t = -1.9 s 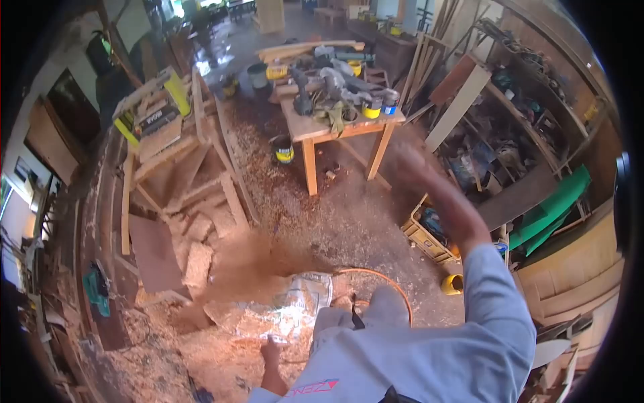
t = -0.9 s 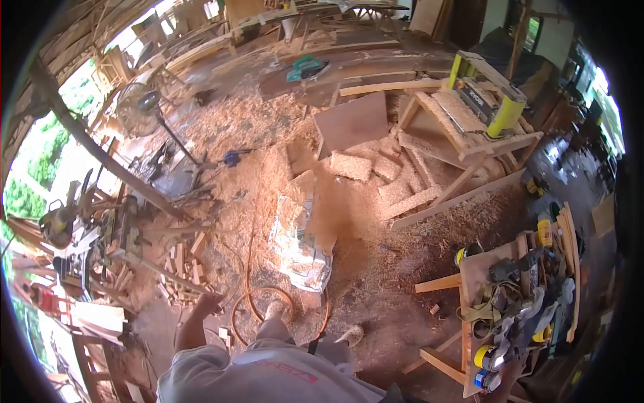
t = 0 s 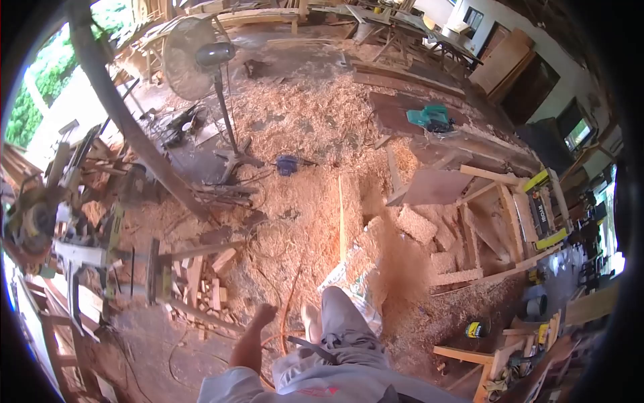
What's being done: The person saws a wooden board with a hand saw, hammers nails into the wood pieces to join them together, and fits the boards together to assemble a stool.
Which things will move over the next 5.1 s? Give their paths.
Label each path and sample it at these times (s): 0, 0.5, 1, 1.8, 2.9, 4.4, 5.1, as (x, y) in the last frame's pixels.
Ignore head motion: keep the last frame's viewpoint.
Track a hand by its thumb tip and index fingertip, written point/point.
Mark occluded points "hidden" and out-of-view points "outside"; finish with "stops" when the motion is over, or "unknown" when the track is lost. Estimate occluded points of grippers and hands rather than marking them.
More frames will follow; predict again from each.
hand saw with wooden handle: hidden (486, 72) (437, 21) (447, 36) (401, 2) (367, 2) (367, 3)
left hand: (275, 310)/(271, 309) (240, 244)/(239, 244) (264, 145)/(263, 147) (326, 57)/(324, 60) (361, 28)/(352, 27) (345, 14)/(344, 18) (344, 15)/(345, 20)
right hand: (565, 335)/(571, 332) (476, 94)/(476, 97) (437, 28)/(438, 30) (449, 35)/(448, 39) (416, 8)/(416, 11) (376, 1)/(375, 1) (378, 1)/(378, 1)

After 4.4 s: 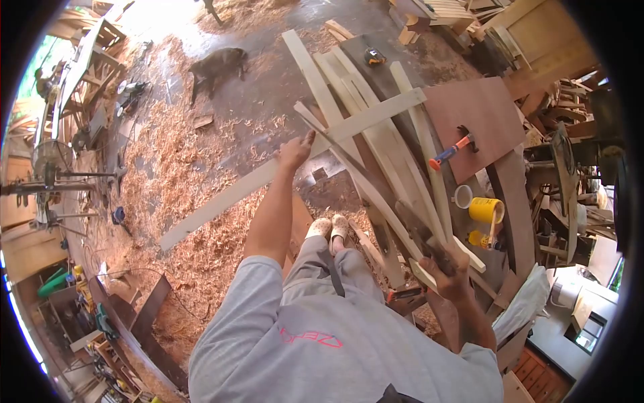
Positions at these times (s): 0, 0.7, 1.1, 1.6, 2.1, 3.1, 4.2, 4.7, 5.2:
hand saw with wooden handle: (392, 207) (384, 209) (382, 201) (383, 194) (394, 205) (391, 197) (366, 169) (339, 148) (337, 146)
long pale wooden board: (236, 191) (243, 187) (248, 181) (258, 179) (253, 183) (247, 188) stops
left hand: (314, 135)/(305, 140) (312, 135)/(303, 147) (311, 135)/(303, 147) (311, 138)/(300, 152) (314, 135)/(304, 151) (298, 136)/(299, 152) stops
right hand: (419, 259)/(427, 251) (417, 274)/(426, 269) (412, 262)/(422, 257) (416, 253)/(428, 251) (428, 252)/(429, 243) (425, 239)/(417, 209) (390, 205)/(384, 189) (355, 175)/(353, 167) (359, 172)/(357, 164)

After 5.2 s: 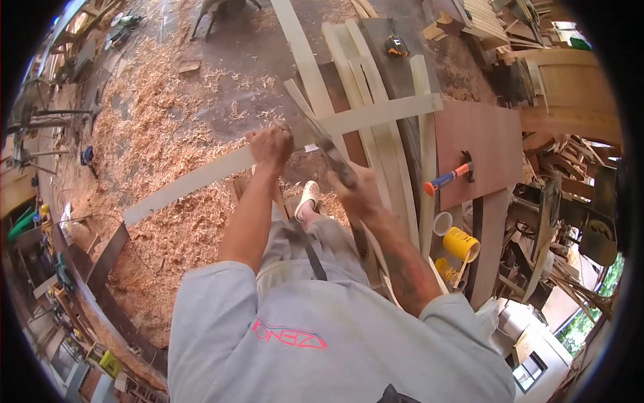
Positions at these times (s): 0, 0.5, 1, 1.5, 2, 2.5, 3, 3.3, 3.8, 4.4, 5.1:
hand saw with wooden handle: (324, 147) (353, 186) (375, 233) (386, 245) (373, 228) (343, 173) (322, 140) (398, 253) (382, 236) (390, 247) (398, 267)
left hand: (280, 120)/(279, 137) (284, 120)/(281, 136) (284, 119)/(281, 135) (286, 121)/(283, 132) (287, 125)/(284, 134) (284, 128)/(281, 133) (285, 124)/(283, 130) (288, 128)/(286, 134) (286, 128)/(284, 134) (280, 134)/(276, 136) (287, 125)/(284, 131)
right hand: (342, 186)/(342, 175) (377, 240)/(375, 219) (394, 272)/(393, 249) (403, 288)/(405, 259) (394, 272)/(393, 249) (357, 213)/(354, 192) (335, 176)/(336, 166) (410, 298)/(410, 275) (405, 285)/(406, 261) (395, 281)/(394, 263) (411, 300)/(411, 279)

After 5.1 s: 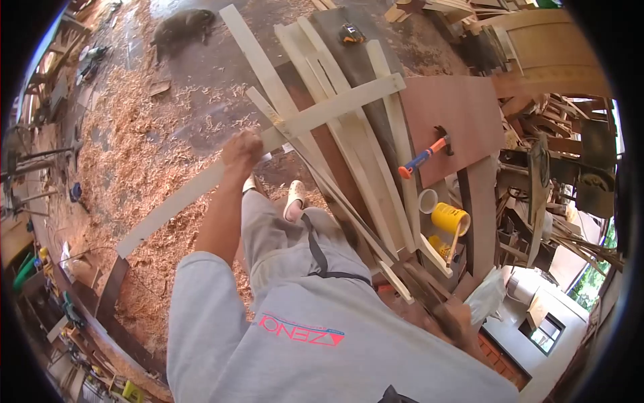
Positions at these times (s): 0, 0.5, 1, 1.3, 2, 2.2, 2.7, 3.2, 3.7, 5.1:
hand saw with wooden handle: (380, 252) (385, 240) (341, 196) (319, 180) (314, 169) (328, 188) (452, 118) (433, 132) (489, 312) outside
long pale wooden board: (186, 195) (186, 196) (190, 196) (186, 194) (193, 197) (182, 199) (193, 235) (174, 146) (284, 291) (435, 359)
left hand: (252, 131)/(252, 137) (251, 128)/(252, 136) (252, 128)/(248, 133) (251, 130)/(249, 138) (250, 129)/(248, 139) (220, 140)/(218, 145) (227, 181)/(229, 191) (181, 117)/(197, 140) (229, 119)/(231, 186) (444, 337)/(432, 346)
right hand: (399, 282)/(395, 261) (412, 287)/(406, 265) (362, 236)/(357, 220) (343, 213)/(339, 202) (335, 209)/(332, 194) (348, 225)/(350, 216) (442, 265)/(442, 268) (417, 288)/(411, 299) (421, 388)/(407, 386) outside

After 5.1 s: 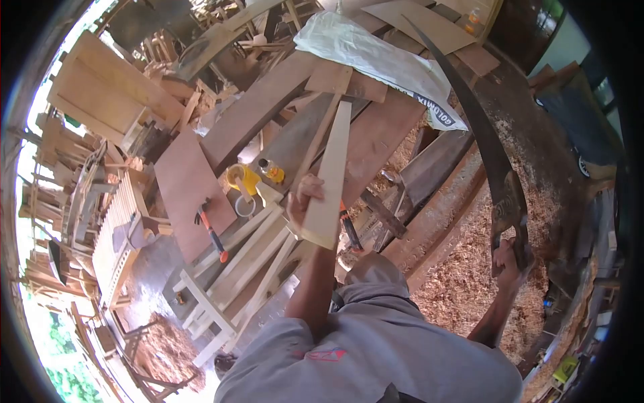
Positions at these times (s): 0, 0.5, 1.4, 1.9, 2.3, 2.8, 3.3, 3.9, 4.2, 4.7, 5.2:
hand saw with wooden handle: (491, 151) (400, 117) (247, 229) (178, 315) (142, 329) (160, 309) (131, 349) outside outside outside (125, 347)
long pale wooden board: (330, 176) (341, 186) (348, 179) (352, 184) stops
black and yellow tape measure: (180, 298) (180, 298) (180, 298) (180, 298) (180, 298) (182, 298) (184, 300) (217, 352) (234, 335) (221, 330) (220, 329)
left hand: (289, 195)/(315, 195) (341, 260)/(347, 261) (353, 258)/(354, 259) (233, 334)/(237, 332) (204, 336)/(207, 334) (184, 297)/(171, 287) (190, 304)/(179, 292) (219, 353)/(217, 344) (236, 335)/(232, 325) (222, 343)/(222, 333) (145, 351)/(150, 344)
right hand: (506, 238)/(504, 242) (486, 209)/(487, 214) (437, 239)/(441, 255) (344, 307)/(357, 320) (248, 332)/(267, 342) (242, 309)/(249, 316) (197, 359)/(198, 358) outside outside outside (157, 348)/(160, 349)

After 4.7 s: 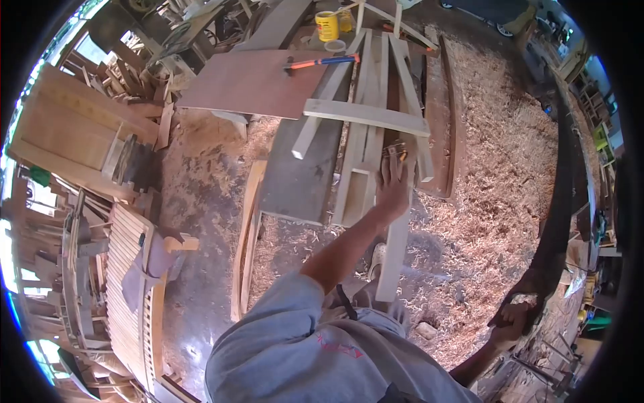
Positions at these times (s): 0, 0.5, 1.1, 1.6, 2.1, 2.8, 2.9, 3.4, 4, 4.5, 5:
hand saw with wooden handle: (558, 222) (336, 242) (242, 132) (236, 92) (245, 80) (250, 96) stops
pale wooden frame with short crosspiece: (367, 115) (367, 115) (367, 115) (367, 115) (367, 115) (367, 115) (367, 115) (373, 130) (369, 128) stops
claw hammer with orange and blue handle: (320, 62) (320, 62) (320, 62) (320, 62) (329, 72) (274, 172) (261, 176) (244, 154) (276, 167) (277, 165) (252, 157)
left hand: (407, 187)/(400, 163) (316, 280)/(319, 243) (233, 187)/(238, 170) (233, 119)/(236, 115) (246, 106)/(246, 105) (329, 83)/(340, 73) (367, 113)/(384, 95) (392, 136)/(405, 123) (390, 136)/(398, 120) (389, 134)/(399, 117) (384, 135)/(392, 114)
right hand: (522, 305)/(514, 316) (324, 280)/(333, 271) (266, 242)/(265, 216) (347, 130)/(348, 116) (315, 75)/(318, 68) (268, 167)/(277, 172) (256, 174)/(261, 179) (244, 145)/(250, 153) (267, 150)/(266, 158) (253, 142)/(257, 152) (250, 146)/(255, 156)

